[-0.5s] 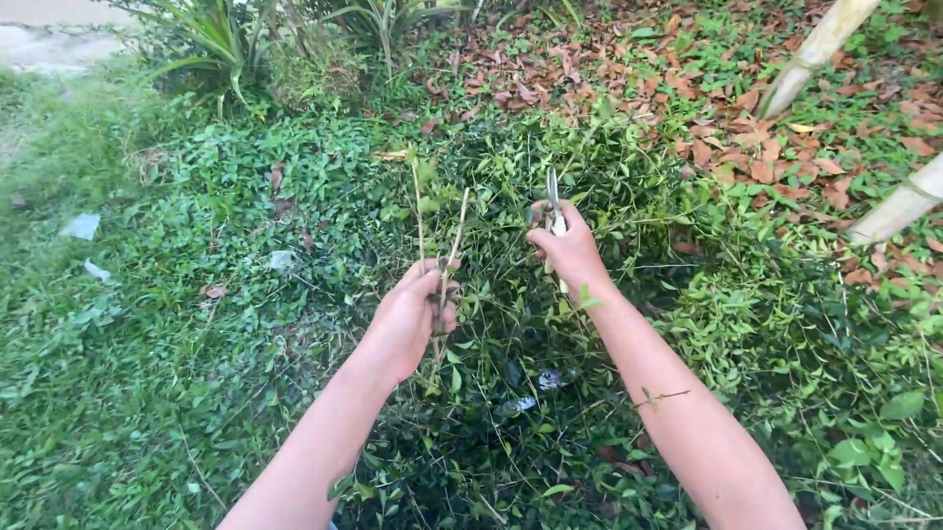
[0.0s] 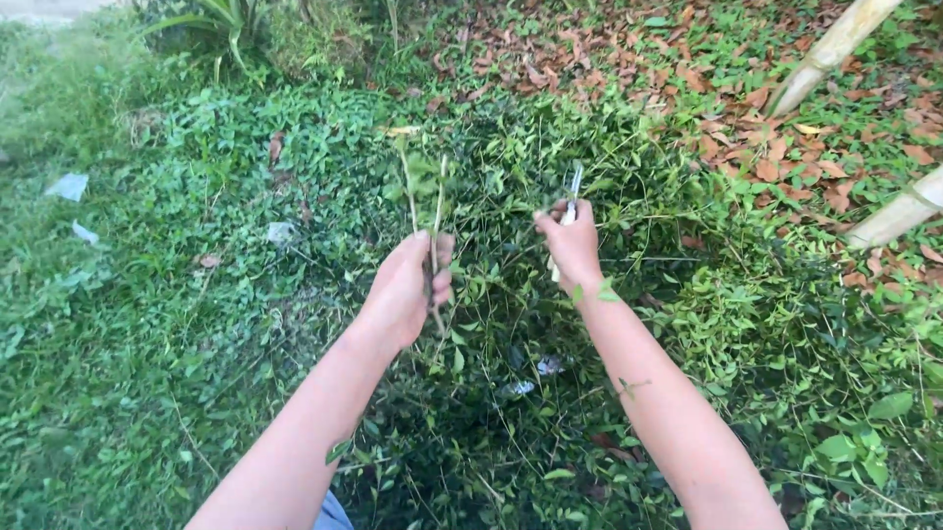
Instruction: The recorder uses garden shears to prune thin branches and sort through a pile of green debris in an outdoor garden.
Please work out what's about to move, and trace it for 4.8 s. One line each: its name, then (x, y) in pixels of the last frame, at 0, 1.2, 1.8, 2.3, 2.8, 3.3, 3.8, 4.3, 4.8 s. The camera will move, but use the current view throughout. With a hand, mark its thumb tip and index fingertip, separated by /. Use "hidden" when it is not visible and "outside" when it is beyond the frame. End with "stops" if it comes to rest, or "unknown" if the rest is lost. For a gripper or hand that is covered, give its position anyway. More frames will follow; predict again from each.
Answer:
pruning shears with white handles: (569, 213) (585, 243) (611, 208) (553, 255) (641, 200) (570, 281) (554, 286) (644, 204) (590, 234)
bunch of thin stem cuttings: (427, 240) (513, 253) (543, 268) (452, 253) (522, 238) (498, 237) (497, 242) (546, 275) (502, 263)
long leafy branch: hidden hidden hidden hidden (642, 86) (570, 92) (564, 107) (679, 136) (666, 109)
left hand: (424, 236)/(445, 252) (511, 261)/(531, 265) (530, 290)/(546, 267) (482, 262)/(470, 284) (546, 272)/(562, 283) (536, 264)/(538, 269) (530, 275)/(531, 281) (563, 325)/(564, 325) (520, 288)/(550, 272)
right hand: (539, 214)/(555, 206) (546, 258)/(554, 244) (567, 220)/(591, 198) (544, 278)/(558, 255) (581, 213)/(612, 181) (565, 284)/(567, 255) (561, 303)/(563, 265) (617, 199)/(605, 204) (561, 243)/(556, 242)

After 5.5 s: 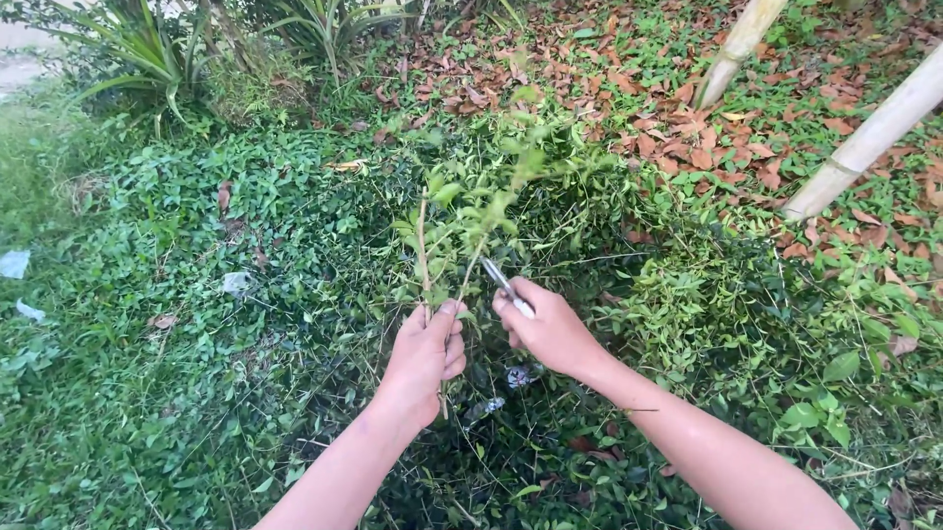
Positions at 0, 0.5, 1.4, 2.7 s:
pruning shears with white handles: (510, 293) (528, 289) (394, 381) (461, 354)
bunch of thin stem cuttings: (435, 289) (453, 293) (210, 268) (293, 257)
long leafy branch: (510, 184) (571, 191) hidden hidden
left hand: (452, 305)/(459, 313) (459, 328)/(463, 338) (232, 264)/(236, 266) (313, 251)/(316, 271)
right hand: (497, 303)/(500, 309) (508, 291)/(515, 297) (414, 394)/(378, 358) (463, 385)/(459, 340)

